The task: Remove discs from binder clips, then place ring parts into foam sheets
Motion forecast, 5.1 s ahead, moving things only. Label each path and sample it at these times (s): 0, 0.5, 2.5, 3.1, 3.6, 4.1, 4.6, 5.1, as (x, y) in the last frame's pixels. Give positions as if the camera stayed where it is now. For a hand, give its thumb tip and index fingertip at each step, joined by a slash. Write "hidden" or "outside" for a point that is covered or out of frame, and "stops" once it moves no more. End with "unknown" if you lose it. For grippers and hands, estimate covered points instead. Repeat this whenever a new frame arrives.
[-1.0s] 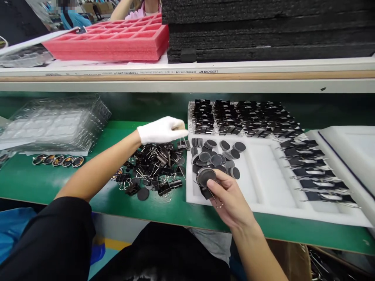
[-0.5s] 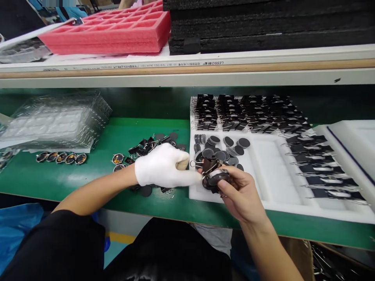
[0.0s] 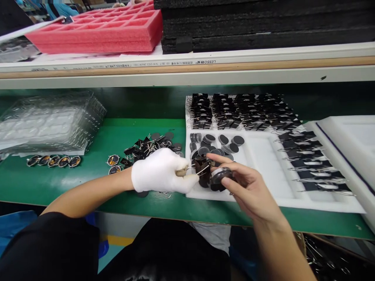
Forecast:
watch case with black disc and clip: (220, 177) (222, 186) hidden hidden hidden hidden hidden hidden
black binder clip: (203, 166) (207, 187) hidden hidden hidden hidden hidden hidden
ring-shaped watch case: (113, 160) (113, 160) (113, 160) (115, 162) (136, 153) (178, 164) (204, 178) (195, 178)
black round disc: hidden hidden hidden hidden (187, 173) (178, 161) (203, 175) (195, 175)
left hand: (190, 176)/(171, 176) (193, 194)/(176, 189) (106, 137)/(113, 134) (114, 156)/(114, 158) (129, 148)/(135, 144) (180, 165)/(185, 160) (171, 143)/(174, 141) (177, 139)/(169, 148)
right hand: (219, 177)/(216, 171) (223, 190)/(214, 187) unknown

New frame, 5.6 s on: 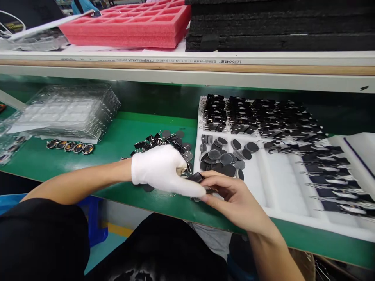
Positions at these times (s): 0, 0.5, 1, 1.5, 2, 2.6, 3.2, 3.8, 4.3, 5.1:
ring-shaped watch case: (208, 192) (218, 181) (217, 181) (230, 169) (230, 179) (205, 164) (190, 153) (218, 179) (229, 164) (230, 170)
black round disc: (213, 178) (220, 181) (218, 178) (225, 179) (235, 180) hidden hidden (219, 175) (232, 161) (231, 166)
black binder clip: (196, 179) (201, 178) (203, 184) (233, 160) (246, 167) (211, 162) (191, 151) (235, 176) (248, 163) (248, 170)
black binder clip: hidden hidden hidden hidden (182, 135) (186, 129) (184, 127) (209, 169) (210, 168) (214, 170)
left hand: (196, 190)/(166, 174) (191, 187)/(170, 182) (192, 190)/(173, 186) (187, 145)/(176, 147) (173, 130)/(170, 133) (176, 135)/(179, 130) (180, 122)/(181, 122) (203, 186)/(178, 174) (203, 174)/(184, 176) (209, 179)/(198, 183)
right hand: (201, 194)/(199, 190) (214, 181)/(210, 178) (212, 182)/(207, 177) (230, 174)/(228, 163) (233, 178)/(225, 168) (196, 169)/(198, 167) (184, 158)/(184, 154) (212, 183)/(214, 172) (233, 159)/(229, 163) (226, 172)/(229, 166)

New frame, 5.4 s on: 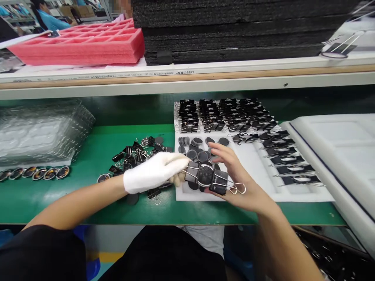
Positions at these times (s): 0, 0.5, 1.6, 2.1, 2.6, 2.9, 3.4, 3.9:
ring-shaped watch case: (205, 176) (244, 165) hidden hidden hidden hidden hidden hidden
black round disc: (205, 176) (244, 163) hidden hidden hidden hidden hidden hidden
black binder clip: (219, 182) (256, 164) hidden hidden hidden hidden hidden hidden
black binder clip: (192, 172) (231, 168) hidden hidden hidden hidden hidden hidden
ring-shaped watch case: (104, 180) (104, 180) (104, 180) (104, 180) (93, 170) (107, 153) (162, 174) (175, 172)
black round disc: hidden hidden hidden hidden (193, 176) (156, 181) (164, 171) (176, 170)
left hand: (192, 162)/(190, 174) (194, 177)/(200, 159) (107, 146)/(116, 137) (96, 191)/(98, 169) (96, 173)/(96, 162) (112, 158)/(112, 151) (165, 177)/(164, 164) (99, 164)/(97, 166)
right hand: (212, 196)/(210, 155) (244, 165)/(238, 161) (228, 172)/(224, 162) unknown

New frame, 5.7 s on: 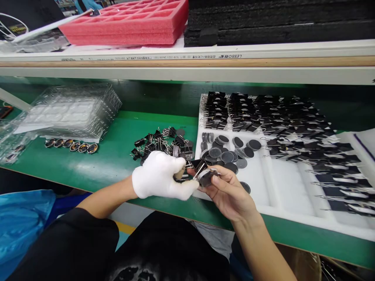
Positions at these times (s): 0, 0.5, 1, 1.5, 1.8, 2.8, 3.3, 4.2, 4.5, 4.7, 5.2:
ring-shaped watch case: (206, 178) (216, 156) (165, 117) (158, 121) (154, 120) (147, 123) (146, 122) (140, 127) (139, 128) (141, 127) (147, 128)
black round disc: (207, 179) (218, 156) (165, 116) (158, 121) (154, 120) (147, 123) (146, 121) (140, 127) (140, 127) (141, 127) (148, 128)
black binder clip: (199, 166) (162, 131) (142, 125) (145, 128) (146, 128) (147, 128) (143, 125) (137, 130) (137, 131) (138, 131) (143, 130)
left hand: (190, 180)/(172, 178) (158, 138)/(143, 146) (140, 108)/(134, 121) (136, 107)/(134, 113) (134, 110)/(133, 114) (137, 111)/(136, 115) (137, 109)/(137, 118) (135, 121)/(133, 134) (134, 122)/(133, 134) (134, 122)/(133, 135) (139, 122)/(138, 135)
right hand: (212, 177)/(206, 171) (217, 150)/(216, 147) (161, 116)/(164, 112) (158, 129)/(155, 122) (156, 127)/(153, 121) (148, 129)/(145, 124) (162, 130)/(161, 127) (141, 108)/(150, 112) (144, 107)/(148, 111) (149, 106)/(152, 112) (152, 106)/(153, 111)

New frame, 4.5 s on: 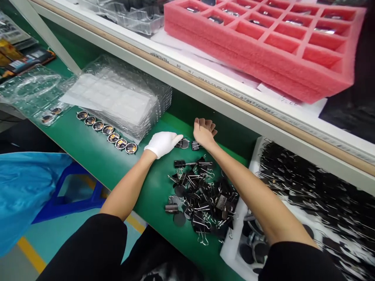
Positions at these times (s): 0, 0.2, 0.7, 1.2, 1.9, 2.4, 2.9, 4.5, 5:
ring-shaped watch case: (185, 144) (187, 145) (191, 146) (196, 147) (326, 269) outside (354, 280) hidden hidden
black round disc: (185, 143) (187, 144) (191, 145) (197, 146) (323, 271) outside (357, 280) hidden hidden
black binder clip: (179, 144) (181, 145) (185, 145) (188, 147) (296, 253) (337, 263) (327, 259) hidden hidden
black binder clip: (195, 145) (196, 146) (197, 145) (205, 146) outside outside outside hidden hidden
group of ring-shaped watch cases: (107, 130) (107, 130) (107, 130) (107, 130) (107, 130) hidden hidden (106, 141) (114, 155)
left hand: (182, 136)/(173, 145) (183, 136)/(174, 146) (187, 138)/(178, 148) (192, 137)/(180, 148) (333, 263)/(285, 251) (272, 255)/(280, 237) (231, 232)/(246, 221) (76, 118)/(75, 112) (100, 129)/(106, 123)
right hand: (196, 119)/(195, 123) (202, 121)/(200, 125) (205, 122)/(202, 126) (200, 154)/(196, 144) (336, 280)/(312, 256) outside outside/(361, 280) unknown

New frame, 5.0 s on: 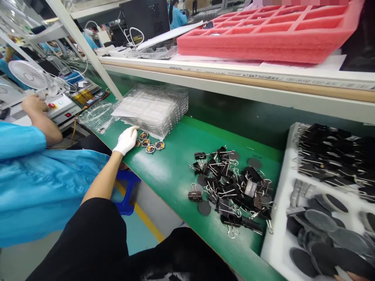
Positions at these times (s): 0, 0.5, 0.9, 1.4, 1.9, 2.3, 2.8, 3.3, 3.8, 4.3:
group of ring-shaped watch cases: (145, 143) (176, 163) (191, 163) stops
ring-shaped watch case: hidden (175, 142) (183, 140) (197, 136) (220, 139) (245, 160) (286, 185) (306, 180) (316, 208) (336, 211)
black round disc: hidden hidden hidden hidden (240, 153) (263, 165) (286, 184) (306, 178) (315, 209) (337, 210)
black binder clip: hidden hidden hidden hidden hidden hidden hidden (231, 144) (301, 186) (291, 188)
left hand: (135, 131)/(138, 128) (167, 145)/(167, 142) (184, 143)/(180, 133) (199, 140)/(192, 134) (218, 142)/(215, 135) (245, 167)/(239, 154) (275, 183)/(271, 160) (243, 143)/(232, 143) (285, 181)/(260, 173) (278, 195)/(252, 182)

